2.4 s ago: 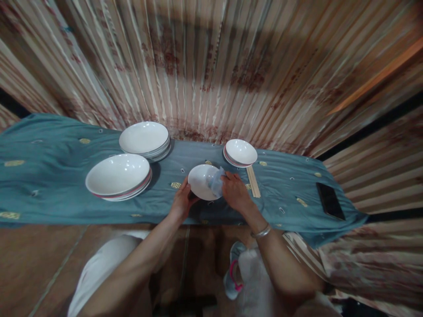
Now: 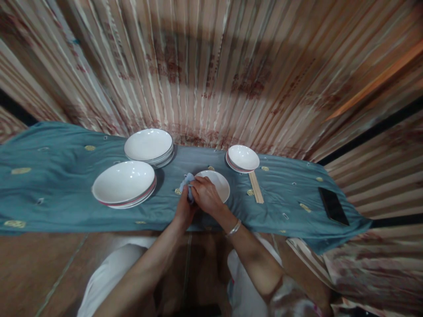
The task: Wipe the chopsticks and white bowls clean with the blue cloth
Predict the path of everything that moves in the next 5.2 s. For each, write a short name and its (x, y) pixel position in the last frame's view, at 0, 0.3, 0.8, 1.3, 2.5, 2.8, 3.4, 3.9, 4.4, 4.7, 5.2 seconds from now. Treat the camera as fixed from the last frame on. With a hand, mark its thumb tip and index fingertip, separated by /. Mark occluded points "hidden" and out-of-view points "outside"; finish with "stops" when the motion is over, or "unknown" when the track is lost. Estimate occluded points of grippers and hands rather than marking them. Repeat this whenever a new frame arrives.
light blue cloth: (188, 185) (190, 180) (200, 176) (210, 179) (214, 199) (207, 198) (199, 189) (209, 188) (212, 197) (215, 201) (241, 185)
left hand: (187, 185)/(196, 183) (186, 185)/(198, 183) (196, 188)/(196, 180) (198, 190)/(197, 180) (200, 189)/(198, 180) (200, 189)/(198, 180) (199, 188)/(197, 180) (199, 189)/(199, 181) (200, 189)/(199, 181) (200, 189)/(198, 181) (216, 202)/(218, 189)
right hand: (192, 186)/(190, 190) (194, 181)/(192, 183) (207, 173)/(205, 176) (219, 176)/(217, 179) (218, 200)/(215, 203) (212, 200)/(207, 203) (206, 190)/(202, 192) (213, 188)/(211, 190) (217, 198)/(214, 201) (218, 201)/(211, 204) (241, 183)/(236, 184)

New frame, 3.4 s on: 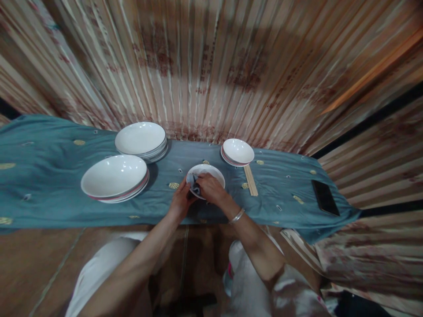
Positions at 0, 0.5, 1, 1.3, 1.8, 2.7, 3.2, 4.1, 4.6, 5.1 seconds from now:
small white bowl with floral pattern: (206, 182) (205, 182) (205, 182) (206, 182) (207, 181) (206, 177) (198, 183) (198, 181) (193, 181) (192, 181)
light blue cloth: (194, 183) (203, 182) (206, 191) (209, 195) (235, 179) (216, 175) (193, 175) (208, 169) (206, 175) (204, 177)
left hand: (193, 182)/(191, 174) (193, 183)/(193, 175) (194, 183)/(193, 174) (194, 183)/(192, 175) (210, 196)/(212, 182) (208, 184)/(207, 183) (201, 183)/(198, 181) (189, 175)/(189, 177) (182, 174)/(187, 169) (178, 175)/(182, 168)
right hand: (200, 184)/(197, 186) (207, 182)/(206, 184) (211, 191)/(208, 195) (212, 194)/(205, 198) (234, 176)/(230, 177) (215, 181)/(211, 174) (196, 184)/(195, 167) (212, 165)/(205, 164) (210, 172)/(204, 170) unknown

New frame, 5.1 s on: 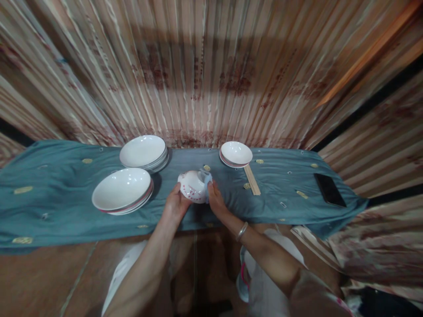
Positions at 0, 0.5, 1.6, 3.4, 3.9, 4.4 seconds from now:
small white bowl with floral pattern: (194, 187) (193, 185) (197, 182) hidden (205, 186) (202, 186)
light blue cloth: (206, 182) (203, 184) (189, 193) (212, 170) (215, 168) (217, 171)

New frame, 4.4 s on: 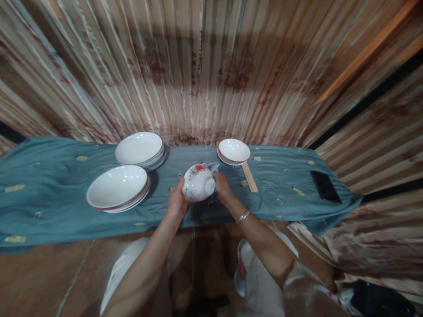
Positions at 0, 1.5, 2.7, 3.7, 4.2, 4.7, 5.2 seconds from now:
small white bowl with floral pattern: (199, 183) (193, 184) (190, 182) (197, 178) (198, 184) stops
light blue cloth: (214, 168) (206, 180) (194, 186) (187, 184) (192, 176) (197, 170) (206, 165)
left hand: (184, 178)/(190, 177) (178, 180)/(185, 173) (175, 180)/(184, 173) (182, 177)/(188, 175) (185, 178)/(191, 175) unknown
right hand: (213, 170)/(207, 173) (203, 186)/(206, 176) (192, 203)/(196, 182) (191, 194)/(187, 178) (193, 187)/(192, 171) (199, 180)/(198, 165) (208, 171)/(206, 161)

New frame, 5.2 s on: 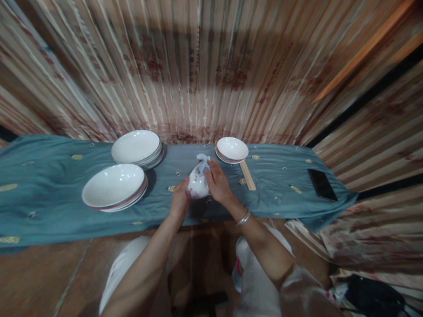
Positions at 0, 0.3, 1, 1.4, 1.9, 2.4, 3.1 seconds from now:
small white bowl with floral pattern: (200, 182) (200, 180) (199, 180) (196, 180) (193, 184) (192, 183) (190, 182)
light blue cloth: (204, 163) (208, 162) (213, 165) (212, 167) (210, 175) (206, 179) (192, 188)
left hand: (192, 176)/(194, 177) (191, 175)/(193, 180) (187, 173)/(191, 177) (182, 174)/(188, 173) (179, 178)/(187, 172) stops
right hand: (206, 169)/(204, 159) (211, 165)/(207, 160) (213, 166)/(205, 166) (212, 169)/(203, 170) (210, 172)/(204, 175) (203, 188)/(207, 176) (197, 199)/(191, 184)

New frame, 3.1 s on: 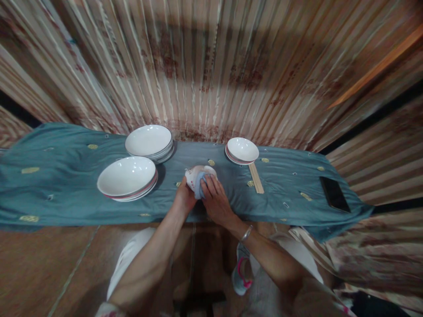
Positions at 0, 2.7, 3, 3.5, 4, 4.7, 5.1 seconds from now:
small white bowl with floral pattern: (199, 179) (207, 179) (207, 179) (205, 180) stops
light blue cloth: (200, 185) (220, 164) (220, 164) (221, 165) (222, 168) (221, 175) (219, 184)
left hand: (187, 175)/(196, 167) (195, 172)/(201, 171) (195, 172)/(202, 171) (191, 174)/(198, 168) stops
right hand: (204, 197)/(200, 181) (220, 165)/(214, 167) (220, 166)/(215, 168) (221, 168)/(214, 168) (221, 169)/(214, 173) (219, 177)/(217, 174) (214, 187)/(219, 178)

